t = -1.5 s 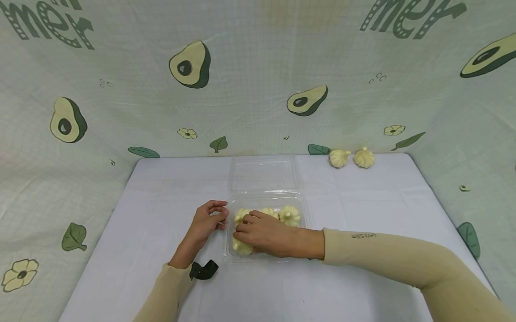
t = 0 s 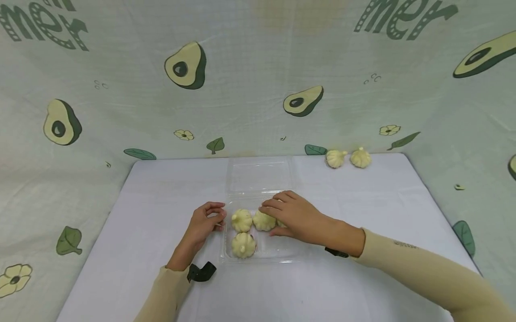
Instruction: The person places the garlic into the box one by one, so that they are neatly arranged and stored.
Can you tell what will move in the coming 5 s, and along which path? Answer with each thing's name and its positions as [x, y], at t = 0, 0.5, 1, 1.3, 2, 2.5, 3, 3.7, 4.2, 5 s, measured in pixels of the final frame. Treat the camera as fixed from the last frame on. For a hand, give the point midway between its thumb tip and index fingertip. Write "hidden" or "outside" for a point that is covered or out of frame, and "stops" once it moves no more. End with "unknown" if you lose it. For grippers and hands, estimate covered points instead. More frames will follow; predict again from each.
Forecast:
white garlic bulb: [360, 158] [360, 158] [360, 158] [360, 158] [360, 158] [360, 158] [359, 157] [360, 158] [362, 160] [354, 170]
right hand: [266, 226] [312, 196] [347, 178] [358, 173] [369, 161] [368, 157] [366, 156] [368, 158] [371, 160] [363, 174]

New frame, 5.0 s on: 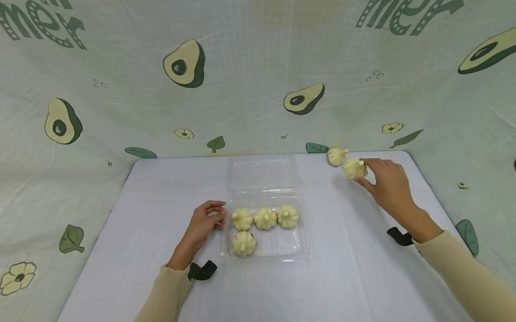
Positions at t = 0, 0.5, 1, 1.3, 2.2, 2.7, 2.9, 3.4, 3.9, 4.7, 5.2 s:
white garlic bulb: [355, 169] [324, 188] [295, 212] [287, 220] [270, 239] stops
right hand: [365, 172] [332, 192] [303, 216] [292, 224] [273, 244] [270, 246] [270, 247] [270, 247] [271, 246] [299, 218] [331, 190]

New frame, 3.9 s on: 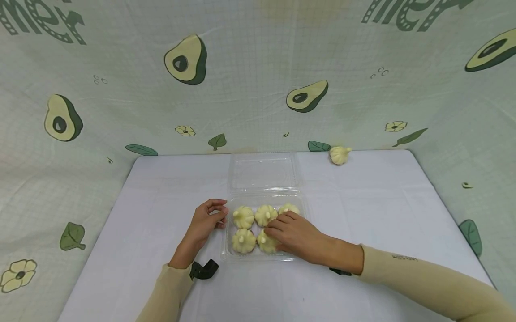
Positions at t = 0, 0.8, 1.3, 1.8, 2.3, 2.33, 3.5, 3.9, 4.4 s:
right hand: [272, 244] [301, 217] [334, 189] [350, 175] [352, 166] [352, 165] [344, 155] [338, 156] [339, 159]

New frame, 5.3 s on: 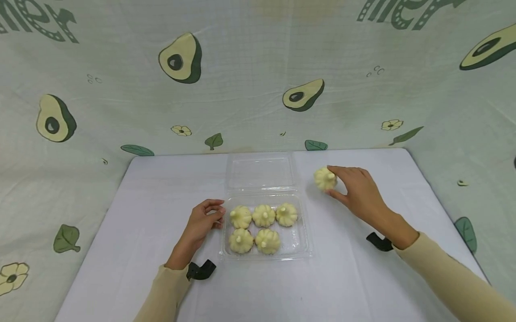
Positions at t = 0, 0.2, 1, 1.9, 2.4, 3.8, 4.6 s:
white garlic bulb: [325, 179] [321, 185] [298, 215] [291, 234] stops
right hand: [332, 181] [328, 188] [303, 221] [296, 238] stops

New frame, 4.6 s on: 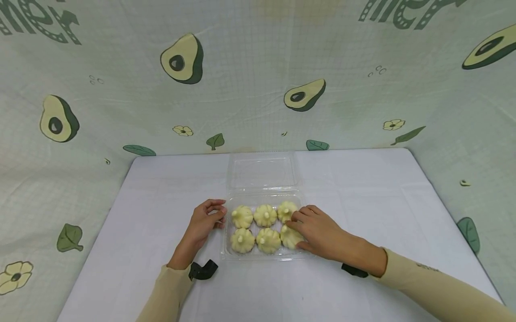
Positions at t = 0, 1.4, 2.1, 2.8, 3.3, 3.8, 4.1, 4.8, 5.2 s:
right hand: [295, 239] [301, 228] [310, 189] [305, 184] stops

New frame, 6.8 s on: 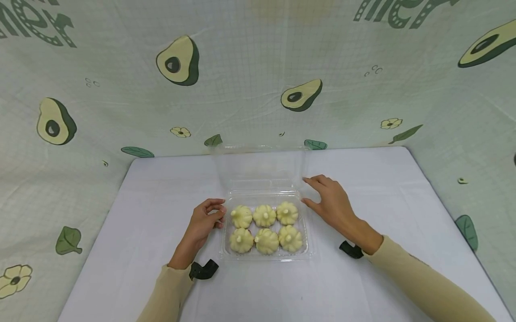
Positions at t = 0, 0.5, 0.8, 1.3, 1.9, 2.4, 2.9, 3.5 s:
white garlic bulb: [241, 241] [241, 241] [241, 241] [241, 241] [241, 241] [241, 241] [243, 233] [244, 225]
white garlic bulb: [266, 241] [266, 241] [266, 241] [266, 241] [266, 241] [266, 241] [268, 234] [268, 224]
white garlic bulb: [290, 238] [290, 238] [290, 238] [290, 238] [290, 238] [290, 238] [291, 231] [290, 222]
left hand: [225, 208] [225, 208] [224, 209] [221, 204] [223, 205] [224, 205] [225, 200] [226, 193]
right hand: [306, 191] [309, 198] [313, 201] [311, 202] [311, 203] [313, 202] [317, 207] [315, 214]

